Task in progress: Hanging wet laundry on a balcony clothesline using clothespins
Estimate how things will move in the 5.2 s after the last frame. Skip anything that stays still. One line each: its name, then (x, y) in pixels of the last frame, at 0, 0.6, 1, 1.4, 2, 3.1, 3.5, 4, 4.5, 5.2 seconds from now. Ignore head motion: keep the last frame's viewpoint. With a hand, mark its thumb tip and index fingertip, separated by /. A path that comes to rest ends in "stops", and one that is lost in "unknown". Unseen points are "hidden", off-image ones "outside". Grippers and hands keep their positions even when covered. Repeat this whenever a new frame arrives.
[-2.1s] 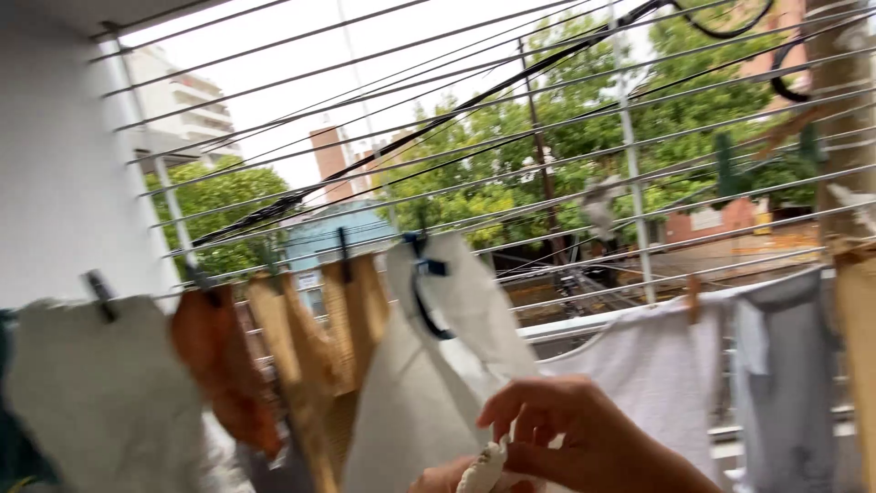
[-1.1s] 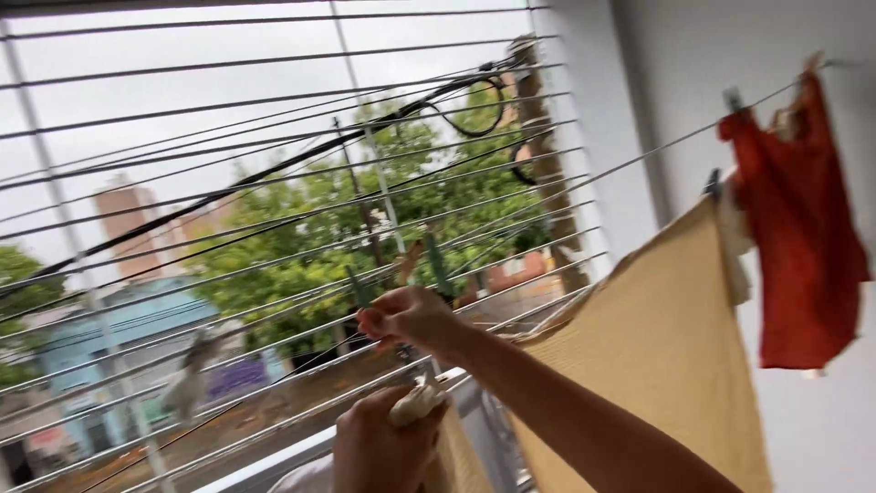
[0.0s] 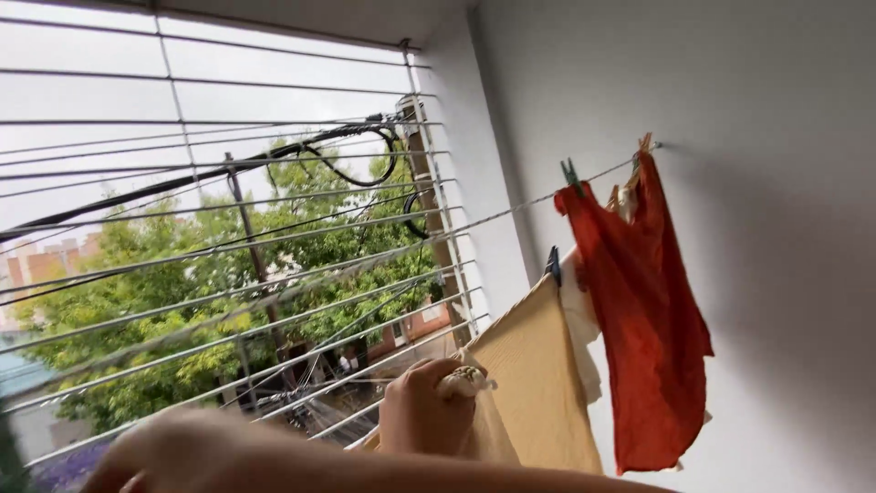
cream ribbed baby garment: (479, 418) (591, 307) (577, 266) (565, 281) (566, 287) (600, 274) stops
cream baby garment with olive spots: hidden hidden hidden hidden (519, 235) (241, 370) outside outside outside (472, 390)
green clothespin: (361, 244) (591, 144) (603, 168) (561, 189) (556, 209) hidden hidden hidden hidden (564, 183)
green clothespin: outside outside outside outside outside outside outside outside outside (462, 215)
left hand: (446, 484)/(420, 452) (568, 199)/(564, 204) (551, 180)/(540, 182) (524, 198)/(507, 201) (511, 202)/(503, 214) (134, 316)/(229, 320) outside outside outside (455, 269)/(447, 264)
right hand: outside/(113, 473) (626, 146)/(612, 137) (619, 156)/(607, 158) (568, 179)/(559, 185) (533, 212)/(534, 210) (302, 285)/(281, 290) (143, 353)/(157, 408) outside outside (483, 227)/(474, 205)

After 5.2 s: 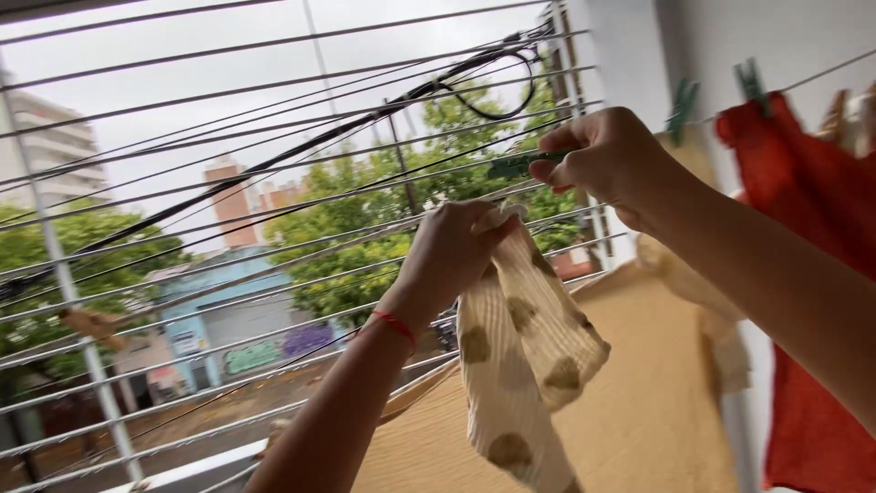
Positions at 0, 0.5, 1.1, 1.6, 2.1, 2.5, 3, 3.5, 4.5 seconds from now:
cream baby garment with olive spots: (520, 349) (611, 248) (625, 265) (625, 282) hidden hidden hidden hidden hidden
green clothespin: (520, 166) (679, 116) (600, 150) (596, 195) hidden hidden hidden hidden hidden
left hand: (512, 224)/(510, 218) (605, 137)/(609, 132) (582, 153)/(546, 172) (565, 196)/(564, 201) (284, 394)/(286, 360) unknown
right hand: (549, 178)/(545, 151) (703, 86)/(694, 76) (589, 133)/(584, 116) (597, 179)/(570, 165) (307, 356)/(298, 319) outside unknown

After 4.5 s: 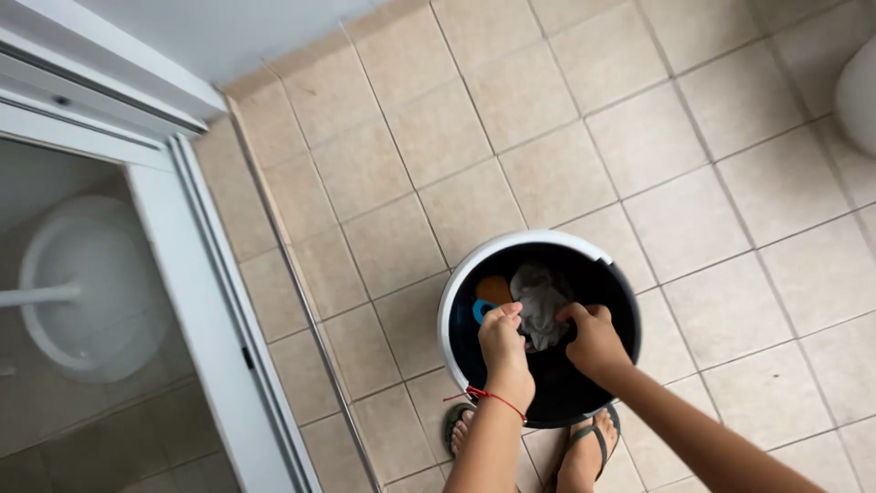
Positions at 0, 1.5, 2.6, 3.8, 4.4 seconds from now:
right hand: (578, 343)/(560, 318) outside unknown

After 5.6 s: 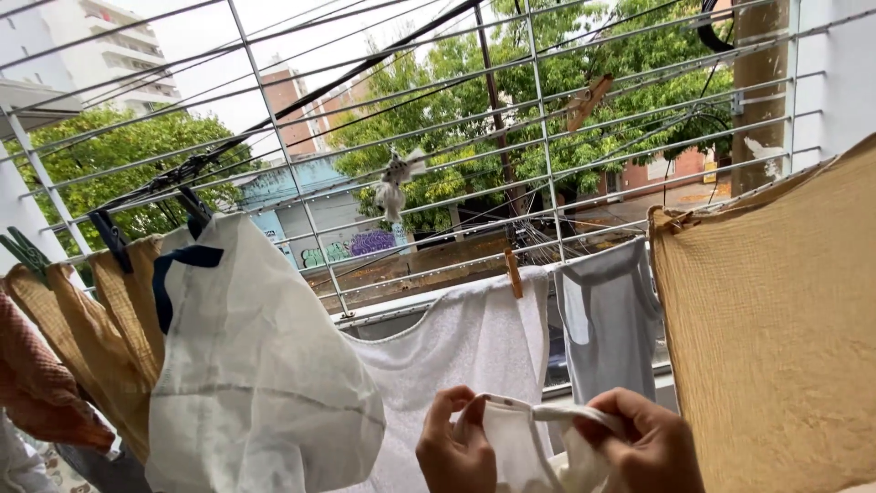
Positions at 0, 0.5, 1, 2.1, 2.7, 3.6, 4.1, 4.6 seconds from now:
white printed baby bodysuit: (541, 449) (541, 437) outside outside outside outside outside outside
left hand: (478, 399)/(475, 401) (427, 368)/(427, 360) outside (560, 492)/(552, 469) outside outside outside outside
right hand: (579, 423)/(580, 427) (622, 331)/(608, 308) (538, 350)/(520, 348) outside outside outside (575, 487)/outside (586, 473)/(591, 487)

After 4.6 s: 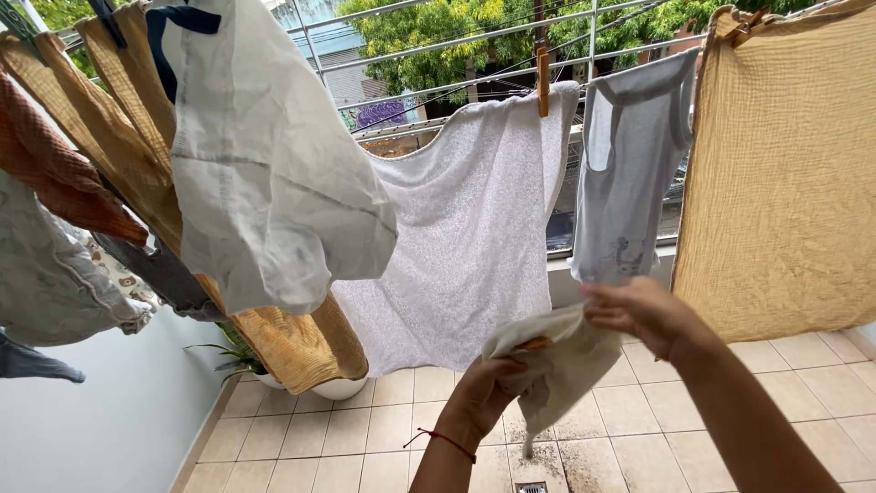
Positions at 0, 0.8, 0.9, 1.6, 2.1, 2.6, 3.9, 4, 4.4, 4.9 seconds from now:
white printed baby bodysuit: (558, 363) (564, 382) (569, 373) (528, 373) (533, 369) (513, 363) (542, 420) (537, 406) (532, 347) (553, 379)
left hand: (520, 372)/(538, 343) (548, 367)/(508, 374) (532, 364)/(516, 369) (522, 341)/(523, 332) (505, 368)/(517, 348) (508, 352)/(514, 327) (527, 366)/(518, 353) (512, 366)/(506, 347) (505, 360)/(502, 350) (483, 387)/(491, 379)
right hand: (584, 291)/(586, 304) (574, 295)/(610, 323) (570, 293)/(600, 325) (531, 331)/(530, 350) (565, 304)/(546, 313) (547, 316)/(533, 324) (522, 349)/(509, 338) (528, 353)/(512, 344) (560, 286)/(550, 279) (566, 281)/(584, 283)

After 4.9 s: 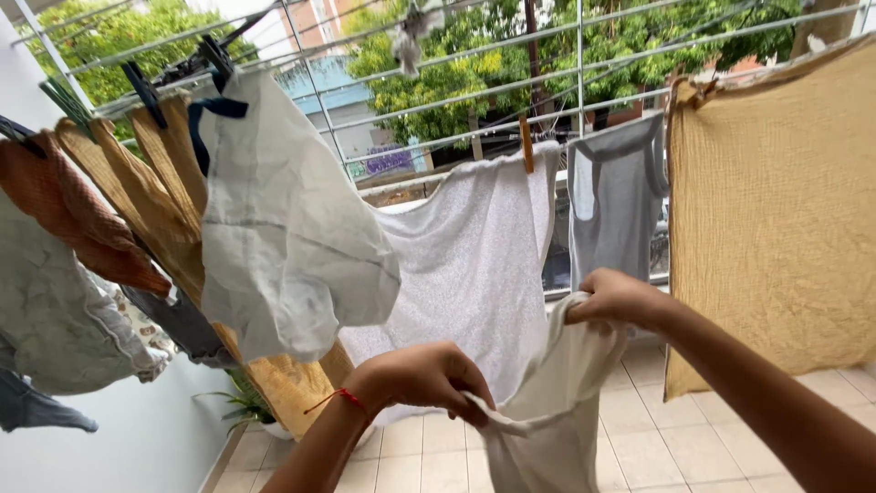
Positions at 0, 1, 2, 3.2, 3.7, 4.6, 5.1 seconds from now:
white printed baby bodysuit: (550, 418) (394, 159) (383, 167) (392, 213) (385, 210) (384, 217) (396, 207)
left hand: (480, 425)/(489, 418) (329, 21)/(327, 67) (357, 48)/(348, 36) (342, 110)/(349, 115) (337, 95)/(342, 96) (337, 80)/(343, 84) (337, 103)/(351, 115)
right hand: (560, 320)/(578, 321) outside/(406, 1) (346, 4)/outside (357, 91)/(359, 94) (334, 91)/(341, 92) (340, 87)/(353, 91) (373, 91)/(357, 57)

